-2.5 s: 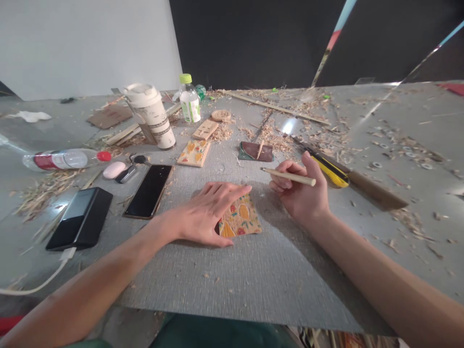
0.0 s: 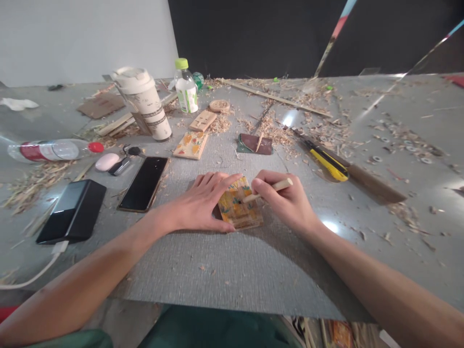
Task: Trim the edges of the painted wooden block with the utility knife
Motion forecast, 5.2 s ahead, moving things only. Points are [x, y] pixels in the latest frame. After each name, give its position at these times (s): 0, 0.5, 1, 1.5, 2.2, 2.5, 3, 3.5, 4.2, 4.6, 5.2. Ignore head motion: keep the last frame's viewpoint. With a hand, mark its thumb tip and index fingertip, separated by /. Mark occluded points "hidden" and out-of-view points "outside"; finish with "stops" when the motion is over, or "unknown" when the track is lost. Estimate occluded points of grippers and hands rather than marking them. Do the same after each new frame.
cream marker pen: [267, 190] [270, 201] [273, 202] [268, 205] [268, 206] [273, 205] [278, 189] [275, 189] [279, 189] stops
black smartphone: [144, 184] [144, 184] [144, 184] [144, 184] [144, 184] [144, 184] [144, 184] [144, 184] [149, 177] [150, 175] [150, 171]
left hand: [232, 232]/[243, 177] [231, 227]/[242, 175] [234, 231]/[243, 175] [234, 231]/[242, 175] [235, 230]/[242, 176] [234, 230]/[242, 176] [233, 230]/[243, 176] [232, 230]/[244, 177] [168, 171]/[148, 147] [160, 181]/[141, 166] [165, 172]/[144, 162]
right hand: [251, 180]/[259, 199] [249, 190]/[263, 210] [249, 192]/[260, 214] [246, 197]/[256, 216] [246, 198]/[258, 216] [248, 195]/[259, 217] [258, 179]/[263, 190] [254, 179]/[266, 194] [258, 178]/[267, 193] stops

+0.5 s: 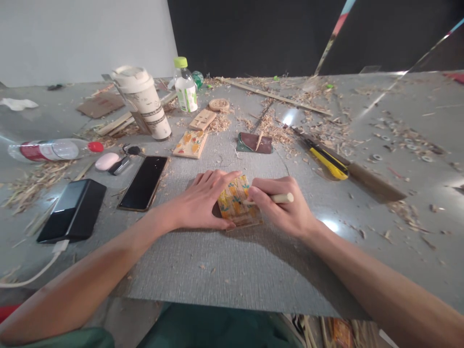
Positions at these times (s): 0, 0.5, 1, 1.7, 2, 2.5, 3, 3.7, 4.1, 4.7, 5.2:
cream marker pen: [270, 199] [273, 201] [268, 203] [268, 205] [273, 204] [278, 187] stops
black smartphone: [144, 183] [144, 183] [144, 183] [144, 183] [144, 183] [144, 183] [144, 183] [148, 177] [150, 174] [150, 170] [153, 164]
left hand: [231, 226]/[242, 174] [234, 229]/[243, 173] [234, 229]/[242, 173] [235, 229]/[242, 174] [234, 229]/[242, 175] [233, 229]/[243, 175] [232, 229]/[244, 176] [168, 170]/[148, 147] [160, 180]/[141, 166] [165, 171]/[144, 162] [164, 165]/[151, 154]
right hand: [249, 188]/[263, 208] [249, 191]/[260, 213] [246, 196]/[256, 214] [245, 197]/[258, 214] [248, 194]/[258, 216] [258, 178]/[263, 188] [254, 178]/[266, 193] [258, 177]/[267, 192] stops

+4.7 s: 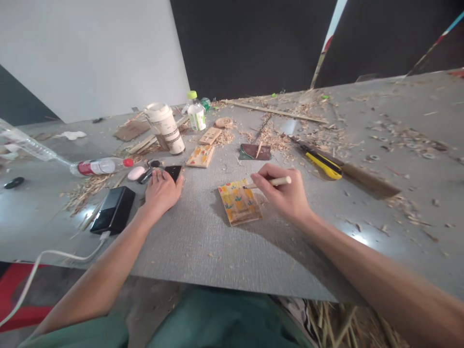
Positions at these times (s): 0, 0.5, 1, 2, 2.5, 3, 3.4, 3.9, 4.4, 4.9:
left hand: [180, 179]/[163, 173] [179, 175]/[168, 166] [180, 173]/[182, 163] [200, 181]/[200, 167] [197, 179]/[203, 167] [184, 172]/[189, 162] [182, 167]/[189, 158] [154, 153]/[178, 159] [167, 160]/[187, 164] [170, 163]/[179, 167]

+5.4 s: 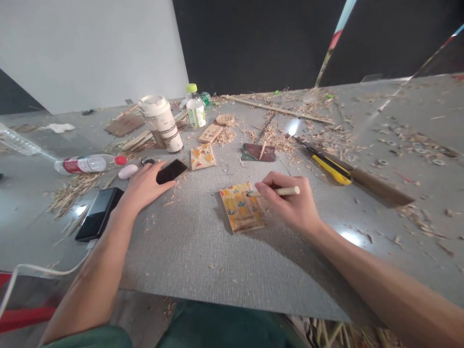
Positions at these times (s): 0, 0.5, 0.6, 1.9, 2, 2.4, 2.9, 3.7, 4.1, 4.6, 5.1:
cream marker pen: [276, 191] [273, 188] [276, 183] [268, 172] [268, 170] [274, 161] [301, 143] [301, 145] [298, 147] stops
black smartphone: [166, 175] [142, 192] [87, 271] stops
left hand: [175, 181]/[167, 163] [194, 179]/[195, 165] [206, 186]/[210, 173] [161, 158]/[208, 163] [146, 157]/[199, 153] [194, 162]/[195, 147] [222, 174]/[232, 162] [225, 160]/[225, 160] [198, 147]/[198, 146] [198, 145]/[197, 146] [197, 153]/[197, 150]
right hand: [259, 184]/[267, 198] [259, 179]/[264, 192] [262, 173]/[265, 189] [262, 173]/[256, 169] [263, 173]/[258, 167] [269, 165]/[265, 162] [295, 148]/[290, 142] [297, 146]/[296, 142] [294, 148]/[294, 143] stops

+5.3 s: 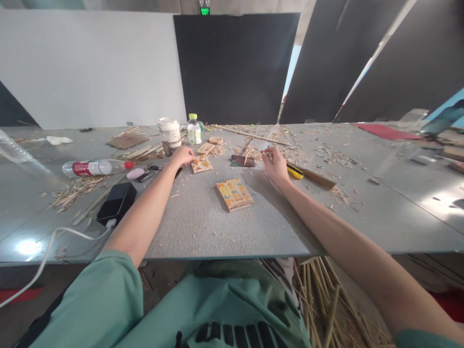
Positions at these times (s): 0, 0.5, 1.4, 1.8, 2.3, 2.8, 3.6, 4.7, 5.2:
large painted wooden block: [234, 194] [234, 194] [234, 194] [234, 194] [234, 194] [234, 194] [237, 194] [227, 176] [227, 178]
cream marker pen: [267, 155] [266, 155] [258, 164] [258, 166] [258, 166] [257, 166] [252, 170] [253, 170] [245, 175]
left hand: [196, 161]/[195, 161] [202, 163]/[197, 162] [195, 147]/[196, 143] [194, 149]/[194, 146] [196, 145]/[196, 143] [222, 143]/[224, 139] [239, 202]/[236, 168] [228, 193]/[225, 154] [222, 179]/[223, 160]
right hand: [264, 155]/[264, 154] [263, 156]/[261, 156] [249, 163]/[247, 169] [248, 163]/[249, 171] [248, 164]/[248, 170] [247, 166]/[248, 172] [244, 169]/[247, 176] [245, 166]/[245, 171] [240, 174]/[240, 176]

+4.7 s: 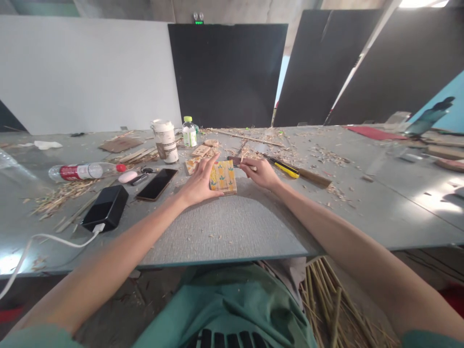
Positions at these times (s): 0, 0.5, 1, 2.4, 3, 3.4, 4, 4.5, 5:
large painted wooden block: [223, 177] [223, 179] [218, 180] [214, 184] [211, 178] [212, 177] stops
cream marker pen: [249, 167] [241, 174] [234, 175] [224, 175] stops
yellow and black utility knife: [284, 168] [284, 168] [284, 168] [278, 163] [262, 159] [231, 184] [224, 187] stops
left hand: [225, 195]/[220, 154] [218, 180]/[219, 160] [208, 171]/[208, 170] [212, 166]/[217, 169] [211, 150]/[218, 161] [212, 152]/[218, 161] stops
right hand: [241, 166]/[241, 172] [236, 174]/[237, 177] [241, 178]/[232, 173] [278, 164]/[281, 166] [261, 161]/[260, 157] [223, 191]/[231, 185] [222, 186]/[228, 189] stops

